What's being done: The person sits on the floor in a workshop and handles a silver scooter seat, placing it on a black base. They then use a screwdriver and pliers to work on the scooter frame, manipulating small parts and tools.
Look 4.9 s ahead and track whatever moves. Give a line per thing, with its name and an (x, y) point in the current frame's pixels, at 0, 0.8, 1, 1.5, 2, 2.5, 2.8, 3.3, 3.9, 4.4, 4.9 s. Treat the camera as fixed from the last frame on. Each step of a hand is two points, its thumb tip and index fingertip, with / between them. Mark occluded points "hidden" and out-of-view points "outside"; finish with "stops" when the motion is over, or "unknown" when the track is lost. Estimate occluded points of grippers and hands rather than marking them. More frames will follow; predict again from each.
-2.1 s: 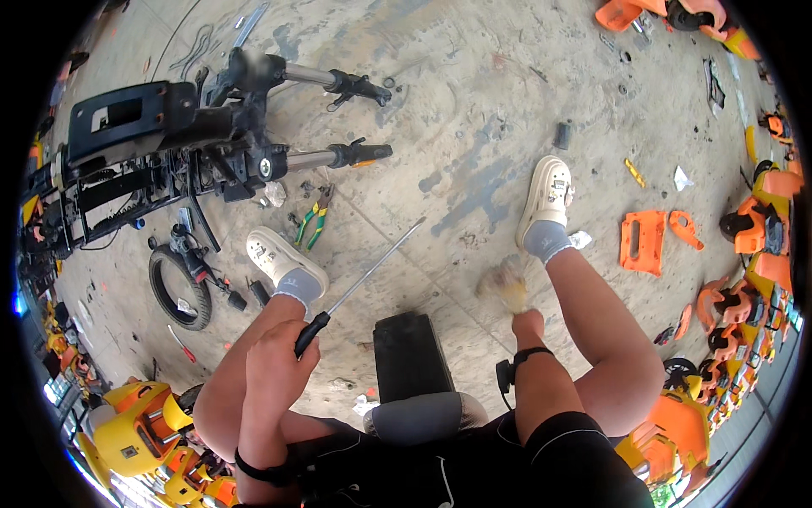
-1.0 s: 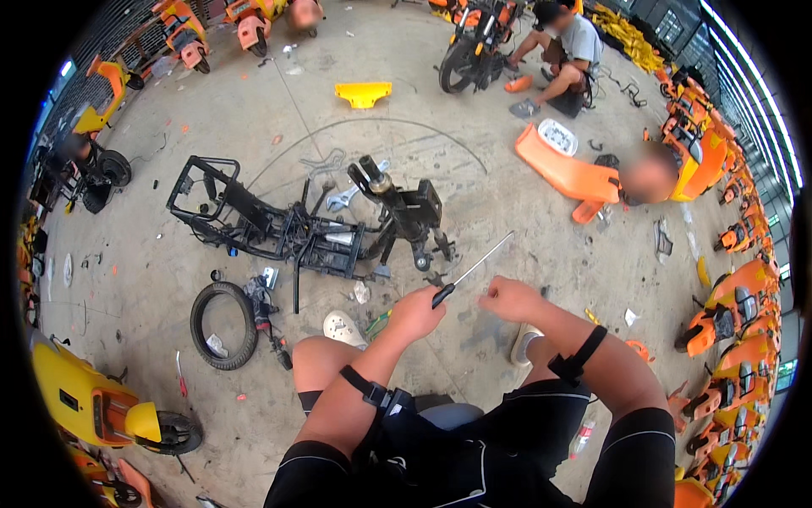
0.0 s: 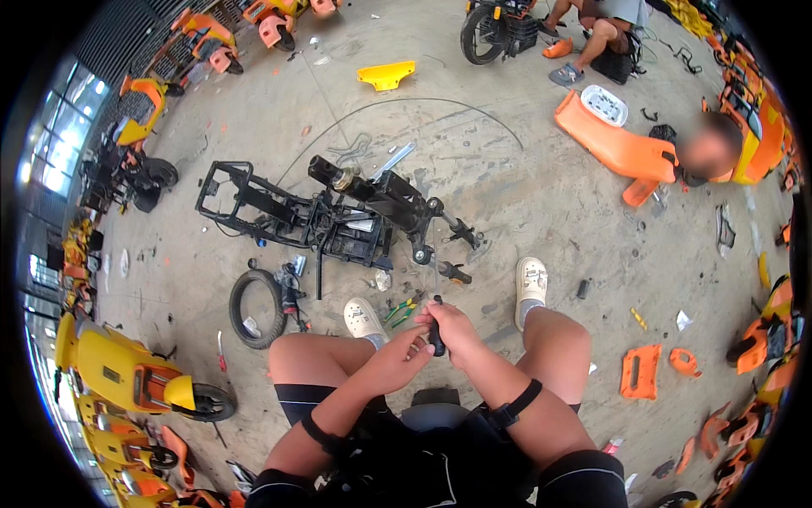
long screwdriver with black handle: (436, 311) (499, 268) (512, 265) (506, 259) (504, 270) (504, 277) (504, 278) (506, 276) (504, 279) stops
green and yellow pliers: (403, 311) (403, 311) (409, 312) (404, 315) (419, 334) (388, 336) (377, 324) stops
left hand: (427, 344)/(425, 331) (389, 311)/(384, 304) (404, 324)/(395, 311) (406, 333)/(393, 317) (427, 345)/(416, 346) (382, 351)/(381, 344) (371, 340)/(368, 327) (369, 334)/(365, 328) (375, 337)/(371, 325) (379, 339)/(374, 329) (378, 338)/(374, 321)
right hand: (429, 303)/(423, 313) (491, 275)/(487, 274) (505, 280)/(501, 279) (504, 275)/(498, 281) (503, 289)/(496, 293) (502, 305)/(495, 301) (502, 309)/(495, 302) (504, 306)/(496, 300) (504, 306)/(493, 304) stops

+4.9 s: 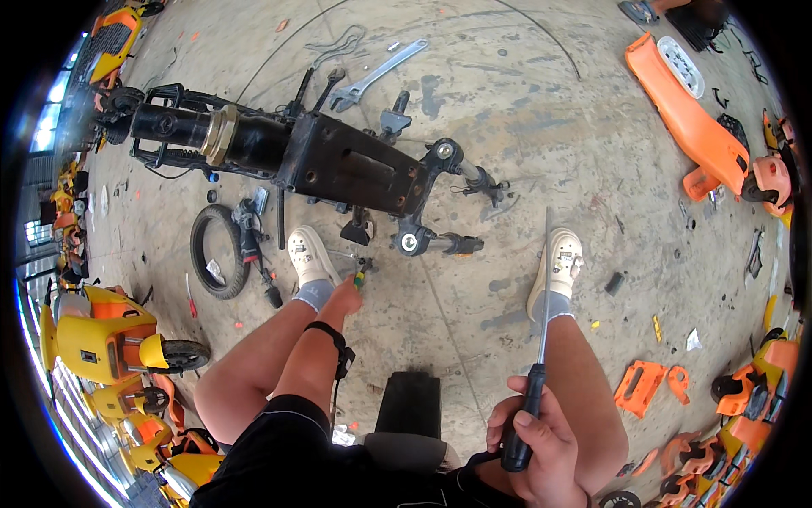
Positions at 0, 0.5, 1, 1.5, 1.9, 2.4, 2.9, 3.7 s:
long screwdriver with black handle: (542, 349) (539, 343) (535, 339) (591, 362) (473, 326) (489, 398) (496, 368) (499, 368)
green and yellow pliers: (359, 279) (358, 284) (366, 285) (345, 308) (278, 413) (341, 465) (350, 453) (362, 440)
small black bolt fitting: (367, 263) (363, 263) (365, 265) (331, 285) outside outside outside outside
left hand: (355, 298)/(352, 273) (355, 301)/(351, 275) (368, 300)/(364, 294) (350, 334)/(356, 313) (288, 467)/(321, 430) (311, 495)/(378, 488) (322, 492)/(392, 469) (331, 481)/(401, 447)
right hand: (525, 418)/(513, 382) (519, 412)/(510, 378) (517, 407)/(509, 373) (511, 401)/(528, 384) (415, 372)/(404, 345) (380, 426)/(373, 384) (390, 408)/(386, 369) (396, 415)/(398, 383)

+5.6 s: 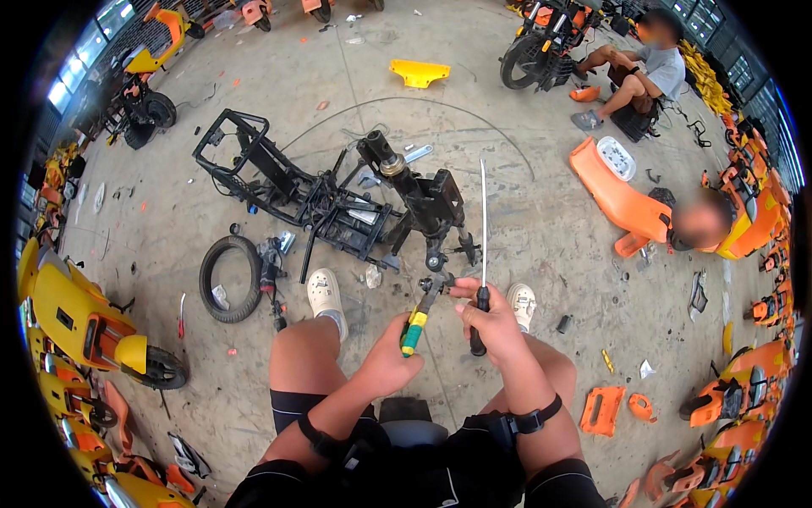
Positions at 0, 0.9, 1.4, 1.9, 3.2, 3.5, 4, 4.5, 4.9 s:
long screwdriver with black handle: (483, 273) (443, 300) (419, 321) (494, 305) (444, 292) (451, 288) (429, 287) (379, 283) (423, 283)
green and yellow pliers: (417, 321) (406, 311) (375, 305) (372, 312) (406, 342) (406, 341) (392, 344) (364, 336) (367, 337)
small black bolt fitting: (443, 282) (420, 269) (376, 252) (384, 260) (426, 306) (423, 305) (405, 307) (372, 303) (381, 303)
left hand: (414, 356)/(408, 315) (411, 343)/(392, 301) (390, 336)/(369, 300) (381, 349)/(374, 310) (408, 378)/(410, 342) (403, 372)/(404, 338) (392, 377)/(393, 345) (369, 375)/(371, 343) (368, 370)/(370, 340)
right hand: (461, 302)/(462, 287) (432, 328)/(437, 328) (419, 351)/(430, 347) (471, 339)/(474, 336) (435, 324)/(443, 305) (434, 317)/(441, 307) (415, 318)/(424, 313) (382, 317)/(393, 306) (409, 306)/(418, 301)

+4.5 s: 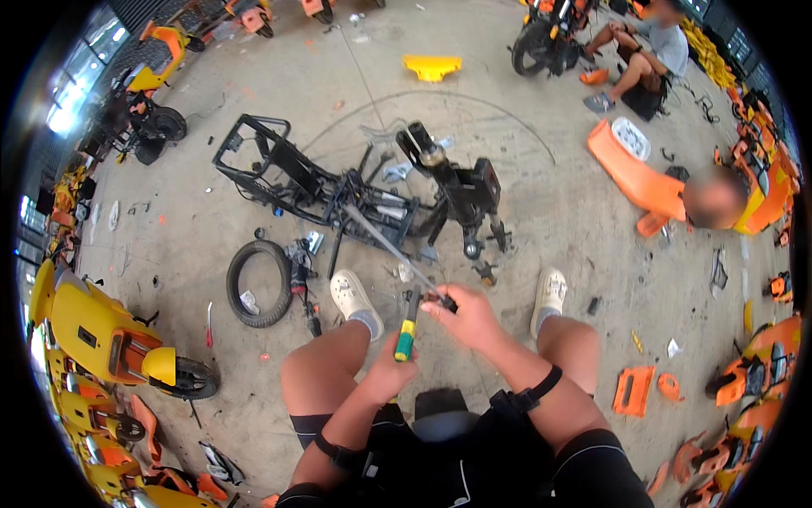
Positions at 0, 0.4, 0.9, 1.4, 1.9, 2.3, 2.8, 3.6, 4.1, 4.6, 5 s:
long screwdriver with black handle: (421, 276) (464, 272) (473, 243) (466, 254) (453, 271) (457, 279) (456, 282) (454, 290) (455, 287) (443, 292) (433, 294)
green and yellow pliers: (407, 330) (410, 330) (394, 309) (400, 313) (409, 330) (412, 336) (419, 344) (418, 347) (422, 342) (414, 345) (407, 347)
small black bolt fitting: (415, 296) (422, 296) (405, 273) (412, 278) (424, 297) (427, 302) (433, 310) (426, 312) (431, 308) (421, 312) (412, 317)
left hand: (415, 368)/(413, 337) (413, 364)/(413, 333) (401, 345)/(402, 315) (402, 351)/(404, 320) (411, 365)/(408, 332) (414, 369)/(411, 334) (418, 375)/(413, 338) (422, 382)/(415, 346) (427, 377)/(420, 342) (422, 380)/(415, 346) (415, 382)/(407, 352)
right hand: (428, 309)/(437, 298) (453, 296)/(460, 291) (466, 270)/(469, 272) (450, 280)/(449, 282) (440, 302)/(442, 299) (447, 309)/(448, 309) (445, 317)/(448, 313) (440, 316)/(441, 313) (444, 317)/(448, 318) (437, 313)/(442, 321) (424, 312)/(428, 323)

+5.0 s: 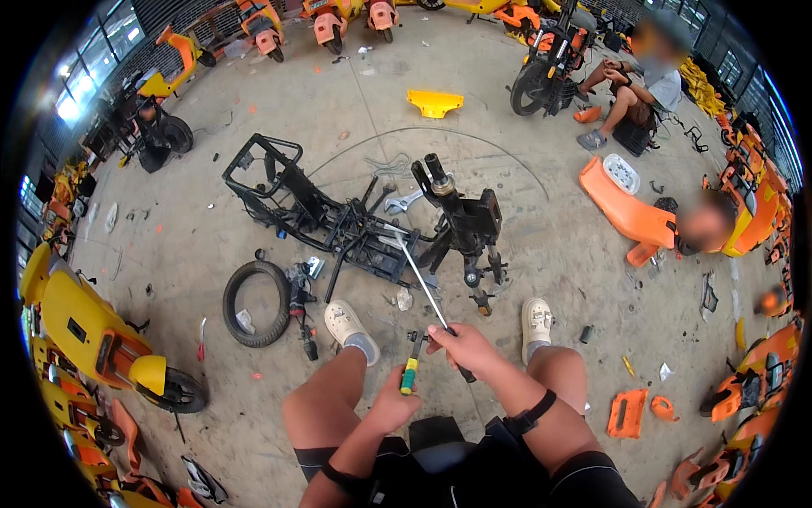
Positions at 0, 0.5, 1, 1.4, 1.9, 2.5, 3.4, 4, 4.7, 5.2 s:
long screwdriver with black handle: (439, 314) (443, 303) (459, 285) (458, 282) (453, 291) (444, 299) (443, 297) (447, 301) (453, 297) (452, 297)
green and yellow pliers: (411, 366) (413, 352) (424, 336) (425, 338) (431, 342) (426, 352) (424, 351) (433, 349) stops
small black bolt fitting: (417, 337) (419, 321) (435, 305) (436, 303) (436, 311) (425, 323) (425, 322) (434, 320) stops
left hand: (418, 399)/(410, 371) (420, 387)/(416, 359) (430, 372)/(425, 348) (432, 370)/(427, 342) (438, 375)/(429, 352) (439, 382)/(425, 360) (438, 384)/(421, 358) (444, 381)/(428, 357) stops
right hand: (431, 331)/(433, 342) (434, 317)/(432, 329) (449, 301)/(448, 314) (452, 296)/(450, 310) (448, 308)/(449, 316) (438, 318)/(440, 322) (437, 316)/(437, 324) (445, 313)/(445, 328) (445, 319)/(447, 321) (446, 312)/(448, 321)

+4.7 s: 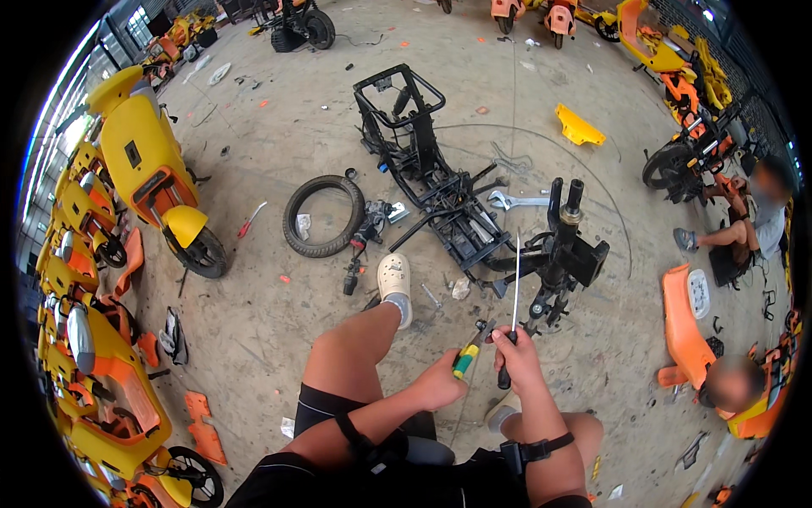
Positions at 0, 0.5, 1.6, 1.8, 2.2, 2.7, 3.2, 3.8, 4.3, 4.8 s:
long screwdriver with black handle: (515, 317) (515, 316) (499, 314) (505, 314) (498, 319) (496, 321) (505, 316) (512, 316) (494, 317) (504, 317)
green and yellow pliers: (471, 352) (471, 352) (453, 354) (451, 352) (448, 353) (443, 353) (443, 347) (446, 349) (442, 353) (449, 355)
small black bolt fitting: (486, 326) (487, 327) (472, 327) (471, 327) (471, 328) (466, 329) (466, 326) (472, 322) (462, 325) (468, 328)
left hand: (463, 384)/(460, 349) (463, 386)/(461, 355) (450, 387)/(451, 354) (447, 387)/(448, 354) (441, 386)/(446, 359) (431, 385)/(441, 361) (431, 379)/(439, 352) (435, 381)/(442, 348) (434, 387)/(434, 354) (439, 386)/(435, 351)
right hand: (497, 332)/(497, 335) (502, 327)/(498, 335) (489, 329)/(485, 337) (487, 333)/(486, 336) (488, 331)/(482, 341) (484, 331)/(478, 345) (485, 329)/(483, 337) (492, 325)/(487, 331) (481, 331)/(474, 342) (485, 331)/(484, 337)

